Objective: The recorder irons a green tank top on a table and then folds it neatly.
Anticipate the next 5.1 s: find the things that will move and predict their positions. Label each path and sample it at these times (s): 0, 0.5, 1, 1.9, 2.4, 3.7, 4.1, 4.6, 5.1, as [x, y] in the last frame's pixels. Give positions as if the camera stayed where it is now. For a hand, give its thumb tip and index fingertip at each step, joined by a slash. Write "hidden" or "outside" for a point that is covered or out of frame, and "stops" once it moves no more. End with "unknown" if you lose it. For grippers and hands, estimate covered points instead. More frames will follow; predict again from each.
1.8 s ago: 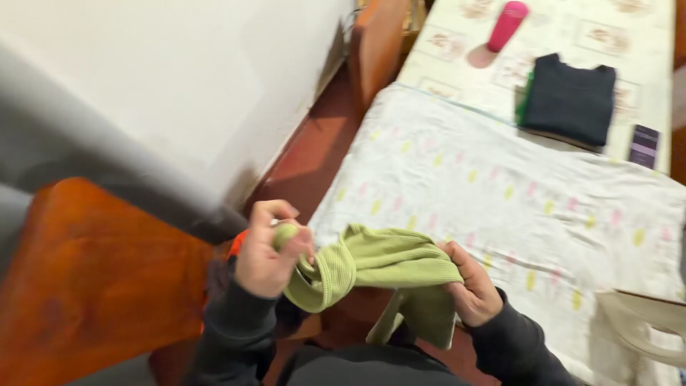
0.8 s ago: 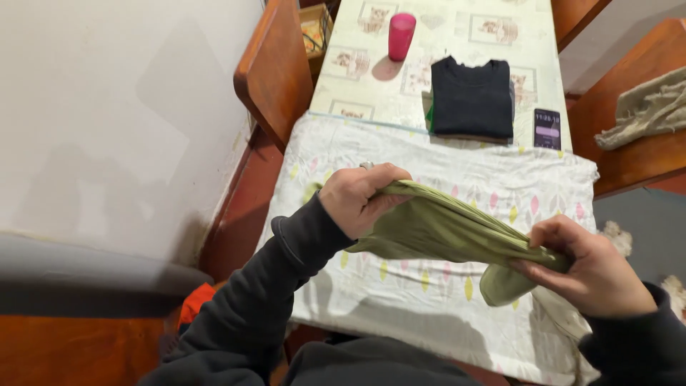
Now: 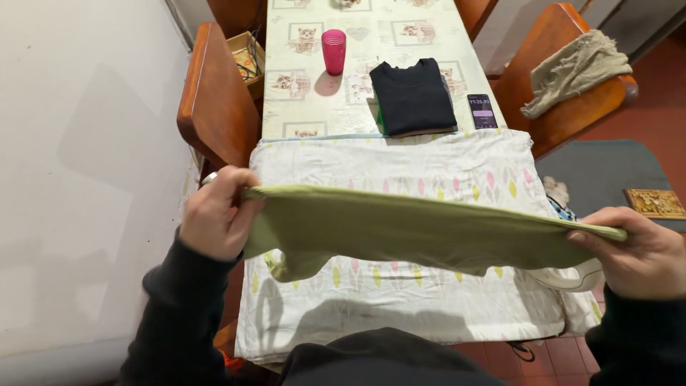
green tank top: [413, 231] [433, 197] [435, 207] [421, 244] [421, 241] [438, 239] [433, 225] stops
white clothes iron: [566, 278] [566, 278] [566, 278] [566, 278] [566, 278] [566, 278] [556, 272] [569, 281] [480, 255]
left hand: [257, 193]/[253, 184] [307, 152]/[310, 142] [336, 261]/[348, 254] [354, 318]/[360, 314] [359, 322]/[362, 309] [469, 176]/[468, 169] [435, 231]/[433, 207] [414, 242]/[408, 216] [410, 244]/[405, 222]
right hand: [575, 236]/[580, 234] [580, 162]/[576, 162] [536, 271]/[533, 259] [513, 319]/[509, 309] [503, 311]/[509, 304] [518, 306]/[528, 311] [555, 302]/[570, 285] [575, 295]/[579, 284] unknown

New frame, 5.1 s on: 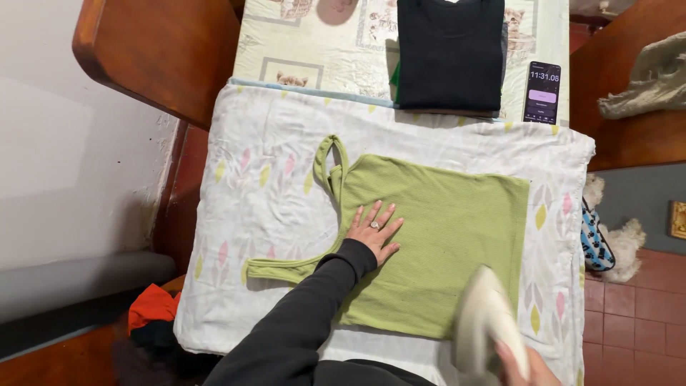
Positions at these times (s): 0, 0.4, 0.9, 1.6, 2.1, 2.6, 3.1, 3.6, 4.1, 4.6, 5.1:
green tank top: [427, 244] [427, 244] [396, 249] [383, 235] [388, 244] [388, 248] [397, 236] [407, 238] [402, 238] [397, 240] [399, 250]
white clothes iron: [474, 287] [398, 244] [388, 221] [378, 197] [379, 198] [312, 185] [387, 240] [440, 222] [391, 179] [374, 275] [380, 255]
left hand: [397, 246]/[399, 218] [347, 239]/[350, 227] [323, 150]/[317, 128] [279, 172]/[270, 169] [281, 167]/[256, 168] [276, 159]/[264, 162] [277, 155]/[265, 156] [279, 151]/[267, 155] [275, 150]/[265, 154] [271, 150]/[260, 155] [260, 204]/[247, 186]

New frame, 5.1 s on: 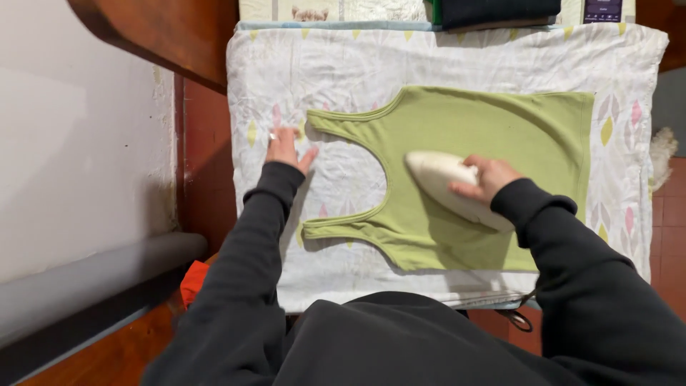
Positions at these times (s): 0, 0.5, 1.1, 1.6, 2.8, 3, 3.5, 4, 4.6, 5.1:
green tank top: [477, 177] [478, 185] [474, 193] [491, 193] [493, 184] [492, 184] [493, 183] [489, 185] [501, 170] [501, 170]
white clothes iron: [454, 187] [454, 219] [369, 249] [490, 234] [502, 249] [481, 260] [440, 251] [407, 244] [585, 222] [599, 209]
left hand: [317, 153]/[300, 136] [324, 234]/[304, 233] [307, 228]/[302, 223] [333, 241]/[322, 238] [407, 268]/[395, 262] [407, 269]/[395, 264] [404, 272]/[395, 269] [400, 272]/[394, 266] [458, 237]/[436, 226] [473, 230]/[470, 194]
right hand: [452, 188]/[466, 169] [446, 218]/[463, 197] [363, 266]/[373, 241] [487, 238]/[495, 211] [502, 257]/[507, 230] [484, 274]/[481, 245] [433, 261]/[441, 238] [399, 259]/[404, 233] [586, 215]/[606, 201] [594, 201]/[612, 195]

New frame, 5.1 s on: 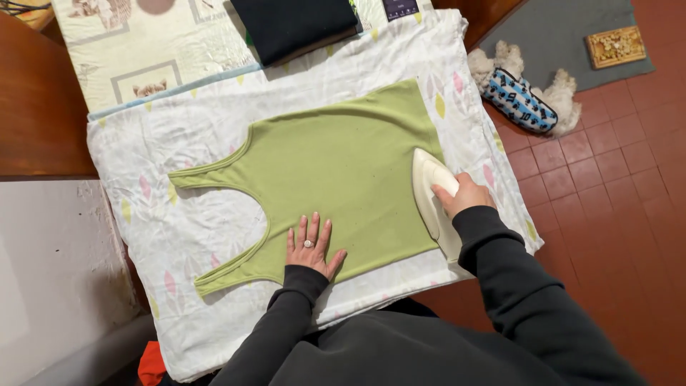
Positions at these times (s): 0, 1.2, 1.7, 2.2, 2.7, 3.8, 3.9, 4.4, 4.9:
green tank top: [341, 184] [341, 184] [341, 184] [358, 196] [362, 195] [348, 198] stops
white clothes iron: [439, 200] [416, 150] [412, 155] [408, 152] [411, 134] [395, 167] [393, 151] [394, 224] [427, 186]
left hand: [343, 252]/[328, 220] [347, 254]/[332, 221] [347, 249]/[332, 221] [399, 103]/[392, 98] [381, 95]/[383, 93] [316, 247]/[294, 224] [316, 247]/[294, 223] [312, 246]/[292, 225] [310, 250]/[290, 228]
right hand: [430, 195]/[448, 184] [413, 139]/[425, 126] [407, 149]/[414, 131] [400, 154]/[404, 138] [403, 122]/[417, 116] [390, 164]/[393, 143] [386, 148]/[393, 130] [400, 232]/[394, 206] [420, 183]/[430, 162]

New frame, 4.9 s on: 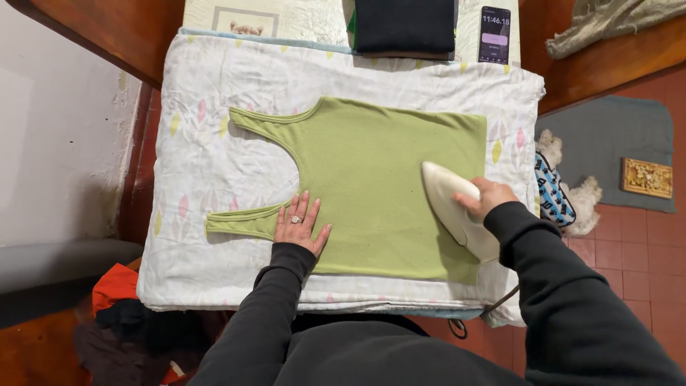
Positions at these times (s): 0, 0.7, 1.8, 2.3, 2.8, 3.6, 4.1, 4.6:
white clothes iron: [459, 209] [433, 239] [338, 243] [290, 237] [448, 245] [419, 249] [430, 244] [429, 258]
left hand: [328, 227]/[317, 199] [325, 229]/[314, 201] [226, 237]/[208, 218] [221, 224]/[214, 220] [247, 227]/[248, 206] [309, 269]/[328, 247] [310, 264]/[323, 256] [303, 264]/[318, 254]
right hand: [454, 203]/[469, 188] [432, 246]/[440, 225] [323, 253]/[336, 232] [274, 251]/[286, 228] [439, 238]/[461, 229] [423, 246]/[438, 225] [434, 244]/[446, 224] [436, 268]/[443, 241]

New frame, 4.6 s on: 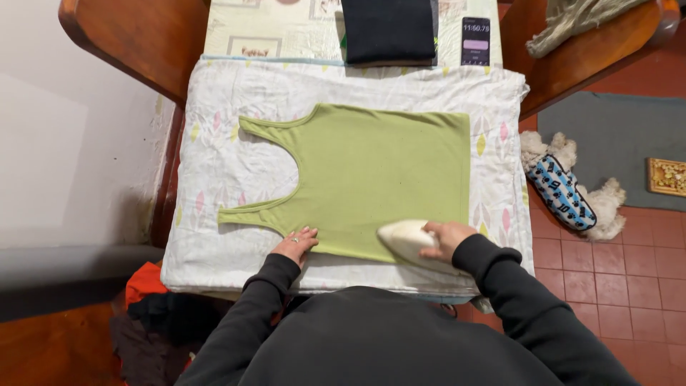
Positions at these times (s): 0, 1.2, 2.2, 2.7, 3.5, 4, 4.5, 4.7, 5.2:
green tank top: [375, 182] [375, 162] [383, 162] [383, 160] [382, 153] [375, 150] [371, 153] stops
white clothes iron: [420, 244] [420, 281] [420, 270] [420, 270] [420, 262] [366, 198] [352, 202] [349, 199] [341, 194]
left hand: [302, 253]/[315, 243] [318, 187]/[310, 186] [295, 190]/[291, 187] [295, 191]/[279, 190] [264, 204]/[251, 195] [238, 211]/[234, 199] [236, 204]/[231, 200] [238, 206]/[230, 203] [242, 204]/[227, 203]
right hand: [422, 248]/[429, 224] [401, 293]/[407, 267] [462, 207]/[465, 199] [444, 204]/[466, 174] [402, 271]/[415, 254] [355, 202]/[368, 182] [338, 202]/[347, 183] [334, 198]/[345, 180] [324, 195]/[339, 179]

